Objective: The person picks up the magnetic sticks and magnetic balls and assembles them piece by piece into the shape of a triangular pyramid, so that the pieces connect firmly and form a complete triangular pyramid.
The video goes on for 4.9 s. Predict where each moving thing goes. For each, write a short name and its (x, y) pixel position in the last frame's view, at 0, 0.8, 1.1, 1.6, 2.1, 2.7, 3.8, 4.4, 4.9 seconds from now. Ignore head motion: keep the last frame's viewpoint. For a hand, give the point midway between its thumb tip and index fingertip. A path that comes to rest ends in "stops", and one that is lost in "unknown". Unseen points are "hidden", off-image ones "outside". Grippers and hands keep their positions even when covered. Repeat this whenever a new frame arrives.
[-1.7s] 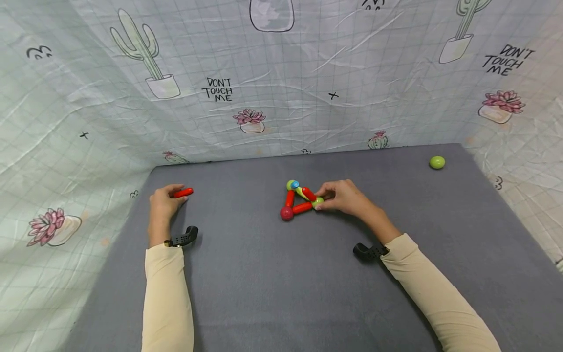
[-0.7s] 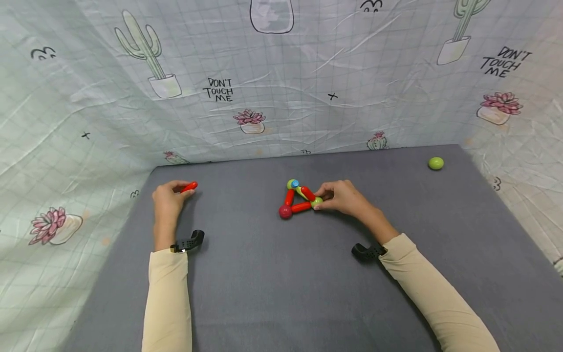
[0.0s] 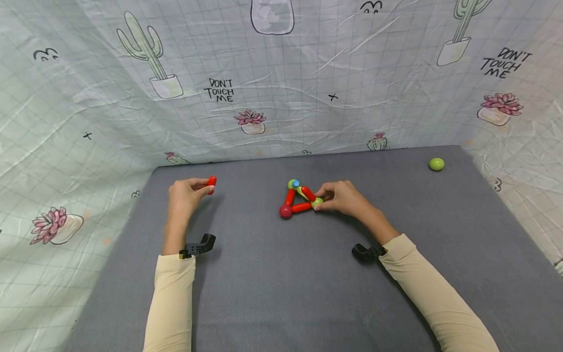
red magnetic stick: (209, 183) (235, 179) (242, 179) (251, 182) (264, 183) (278, 188) (287, 197) (290, 196) (291, 195)
left hand: (208, 184) (233, 182) (241, 183) (250, 185) (264, 187) (277, 192) (286, 199) stops

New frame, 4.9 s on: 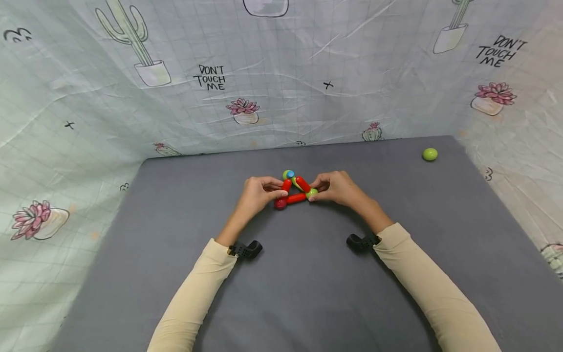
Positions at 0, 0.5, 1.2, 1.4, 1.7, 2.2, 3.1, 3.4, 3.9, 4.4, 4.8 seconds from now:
left hand: (284, 191) (285, 190) (284, 189) (284, 191) (284, 185) (292, 180) (291, 181) (291, 182) (284, 186) (280, 201) (280, 203)

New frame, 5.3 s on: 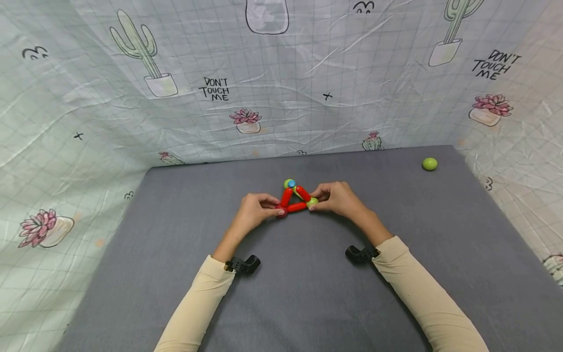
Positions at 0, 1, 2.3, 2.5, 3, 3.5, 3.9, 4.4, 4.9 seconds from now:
right hand: (308, 204) (309, 204) (308, 204) (308, 204) (336, 188) (403, 163) (432, 157) (428, 161) (426, 165)

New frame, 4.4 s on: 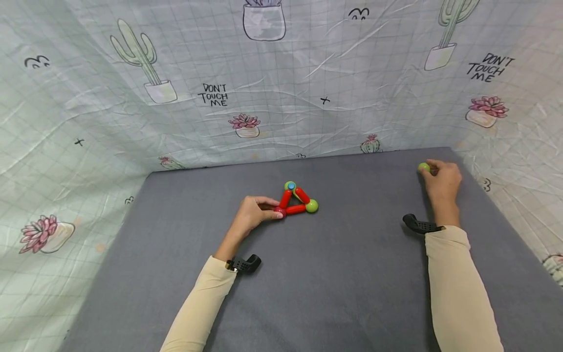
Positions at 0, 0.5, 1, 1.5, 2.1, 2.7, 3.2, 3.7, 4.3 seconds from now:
green magnetic ball: (424, 168) (423, 170) (416, 171) (401, 174) (385, 174) (375, 174) (366, 175) (358, 176) (351, 175)
right hand: (426, 163) (424, 166) (416, 168) (400, 172) (383, 173) (373, 174) (363, 175) (355, 176) (347, 175)

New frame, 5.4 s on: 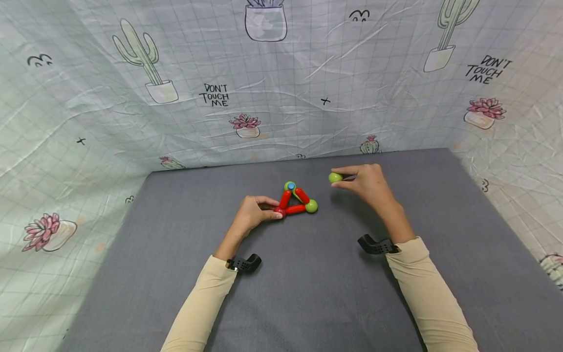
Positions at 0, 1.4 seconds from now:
green magnetic ball: (335, 178) (293, 183)
right hand: (331, 178) (287, 184)

